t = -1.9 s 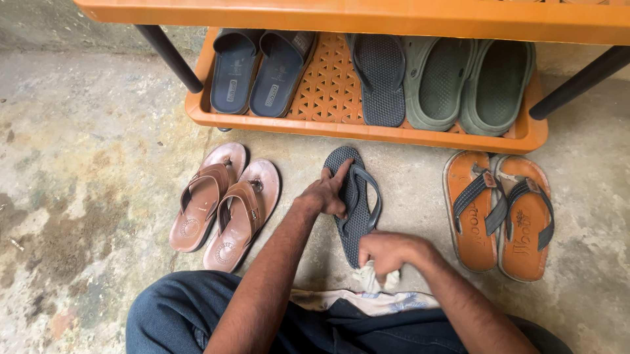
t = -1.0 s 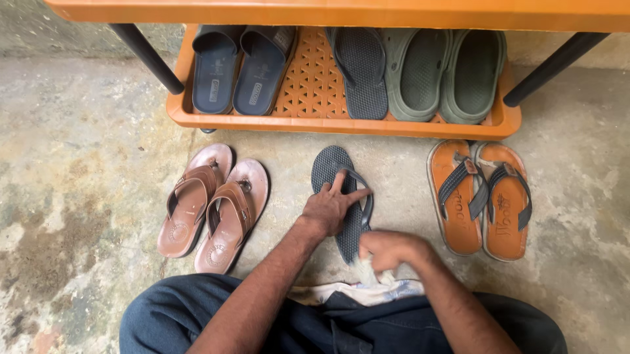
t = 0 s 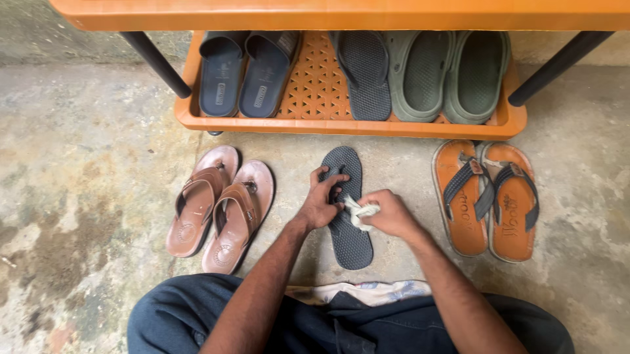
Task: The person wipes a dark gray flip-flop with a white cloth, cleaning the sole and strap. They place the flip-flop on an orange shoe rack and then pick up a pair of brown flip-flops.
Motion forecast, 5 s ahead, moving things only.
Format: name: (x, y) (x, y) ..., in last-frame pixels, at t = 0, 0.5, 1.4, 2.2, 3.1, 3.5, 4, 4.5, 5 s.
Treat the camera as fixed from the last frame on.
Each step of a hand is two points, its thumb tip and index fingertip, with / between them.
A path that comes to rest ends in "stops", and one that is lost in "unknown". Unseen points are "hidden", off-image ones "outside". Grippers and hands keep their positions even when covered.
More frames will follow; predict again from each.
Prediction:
white cloth: (359, 212) (361, 214) (358, 184) (346, 190) (338, 258) (344, 249) (338, 225) (333, 238) (336, 209)
left hand: (342, 209)/(348, 178) (349, 207)/(350, 170) (342, 196)/(343, 165) (347, 205)/(341, 166) (333, 187)/(334, 177) (330, 184)/(333, 181) stops
right hand: (362, 225)/(357, 211) (361, 225)/(360, 216) (365, 194)/(355, 181) (344, 197)/(345, 168) (349, 255)/(343, 248) (357, 259)/(342, 253) (345, 228)/(341, 199) (337, 253)/(344, 242) (343, 218)/(337, 209)

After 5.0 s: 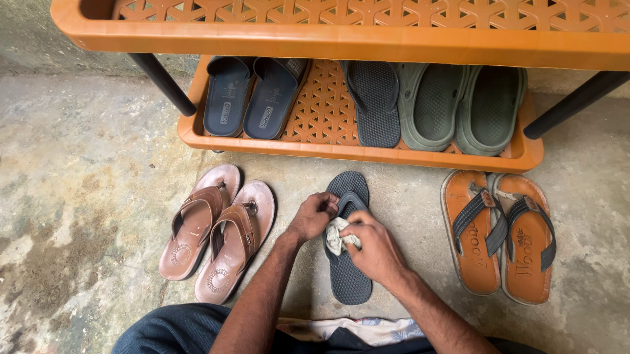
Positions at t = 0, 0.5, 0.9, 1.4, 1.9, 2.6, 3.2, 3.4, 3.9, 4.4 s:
dark gray flip-flop: (349, 238) (349, 237) (348, 236) (349, 238) (348, 237) (349, 238) (363, 211) (360, 178) (361, 177) (356, 180)
white cloth: (341, 236) (342, 260) (336, 276) (349, 245) (341, 261) (376, 217) (416, 186) (403, 188) (381, 206) (374, 208)
left hand: (335, 208)/(338, 206) (335, 208)/(339, 206) (336, 207)/(339, 207) (337, 208)/(340, 206) (336, 208)/(340, 206) (338, 214)/(336, 220) (351, 235)/(343, 239) (347, 214)/(344, 212) (371, 209)/(343, 202) (357, 196)/(338, 210)
right hand: (348, 246)/(341, 236) (358, 270)/(347, 263) (345, 291)/(353, 287) (348, 240)/(341, 237) (346, 269)/(340, 248) (377, 219)/(376, 207) (420, 186)/(430, 172) (405, 194)/(412, 180) (376, 212)/(374, 196) (376, 213)/(373, 199)

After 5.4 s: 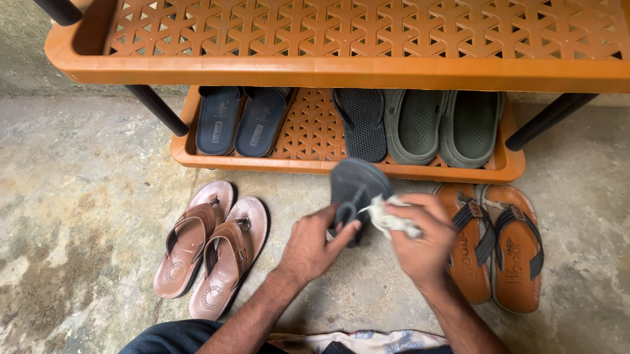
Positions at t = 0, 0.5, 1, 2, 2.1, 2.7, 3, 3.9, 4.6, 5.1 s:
dark gray flip-flop: (356, 200) (369, 207) (376, 220) (390, 252) (394, 261) (385, 260) (377, 234) (310, 196) (317, 195) (357, 241)
white cloth: (392, 216) (411, 217) (437, 240) (437, 258) (432, 251) (390, 220) (369, 204) (403, 272) (413, 220) (385, 226)
left hand: (356, 224)/(344, 220) (370, 240)/(352, 227) (376, 262)/(361, 246) (364, 281)/(364, 258) (364, 283)/(364, 263) (356, 275)/(365, 250) (363, 245)/(356, 237) (286, 183)/(298, 196) (329, 202)/(336, 202) (342, 234)/(346, 225)
right hand: (388, 215)/(387, 207) (411, 212)/(413, 191) (417, 227)/(410, 190) (409, 237)/(416, 243) (403, 235)/(407, 239) (394, 219)/(384, 215) (383, 228)/(372, 200) (405, 263)/(386, 248) (403, 211)/(400, 213) (379, 236)/(379, 228)

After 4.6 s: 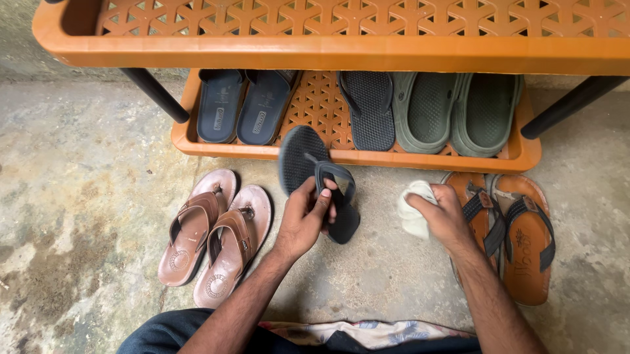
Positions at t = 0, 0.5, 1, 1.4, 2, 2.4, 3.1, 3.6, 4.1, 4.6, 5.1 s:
dark gray flip-flop: (317, 183) (358, 230) (340, 243) stops
white cloth: (417, 208) (388, 215) (386, 217) (385, 205) (376, 223) (358, 221) (367, 240) (339, 290) (335, 267) (341, 258) (335, 253)
left hand: (330, 190)/(337, 190) (343, 222)/(347, 214) (335, 220)/(337, 197) (334, 265)/(369, 228) (350, 253)/(352, 243) (346, 255)/(356, 233) (321, 253)/(357, 217) (317, 235)/(335, 204) (315, 234)/(336, 205) (318, 235)/(337, 208) (326, 230)/(336, 208)
right hand: (407, 199)/(404, 202) (381, 226)/(382, 217) (383, 224)/(371, 211) (387, 220)/(379, 184) (382, 223)/(377, 215) (357, 241)/(348, 203) (372, 241)/(366, 229) (361, 294)/(344, 289) (336, 287)/(334, 263) (350, 270)/(340, 259) (342, 266)/(339, 249)

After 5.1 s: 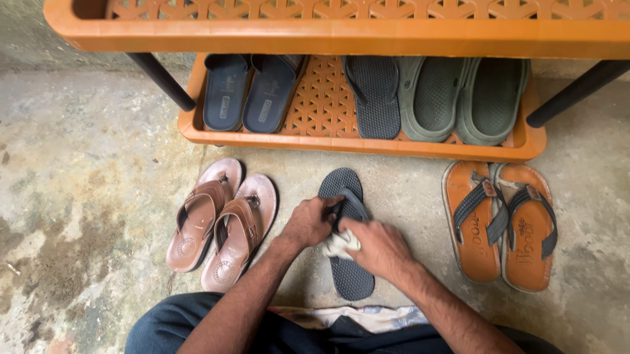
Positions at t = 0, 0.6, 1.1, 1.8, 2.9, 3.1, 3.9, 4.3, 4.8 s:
white cloth: (341, 244) (343, 242) (350, 270) (346, 255) (352, 298) (344, 255) (373, 200) (367, 214) (367, 211)
left hand: (331, 221)/(341, 199) (335, 217)/(340, 199) (335, 219)/(339, 202) (330, 219)/(341, 202) (331, 221)/(344, 200) (329, 224)/(345, 199) (352, 224)/(351, 205) (354, 240)/(349, 202) (355, 241)/(349, 202)
right hand: (348, 256)/(344, 240) (351, 248)/(340, 240) (353, 278)/(345, 272) (354, 244)/(344, 238) (361, 302)/(355, 295) (350, 263)/(341, 252) (376, 206)/(366, 196) (361, 221)/(362, 207) (368, 216)/(361, 199)

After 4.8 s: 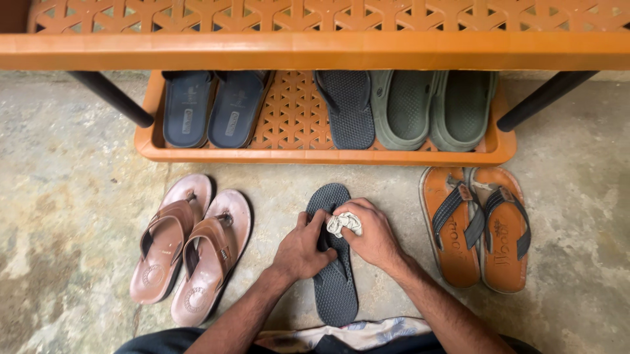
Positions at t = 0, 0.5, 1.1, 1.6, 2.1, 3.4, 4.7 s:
dark gray flip-flop: (333, 256) (335, 253) (319, 240) (329, 263) (329, 259) stops
white cloth: (344, 224) (340, 225) (330, 231) (351, 202) (365, 212) (377, 209) (359, 219)
left hand: (333, 257)/(325, 215) (335, 247)/(324, 216) (316, 232)/(310, 206) (336, 258)/(330, 222) (341, 258)/(327, 223) (346, 260)/(323, 226) (346, 261)/(322, 224)
right hand: (345, 229)/(337, 211) (337, 233)/(332, 211) (337, 249)/(326, 229) (350, 216)/(346, 198) (365, 218)/(362, 204) (377, 210)/(375, 200) (355, 223)/(348, 208)

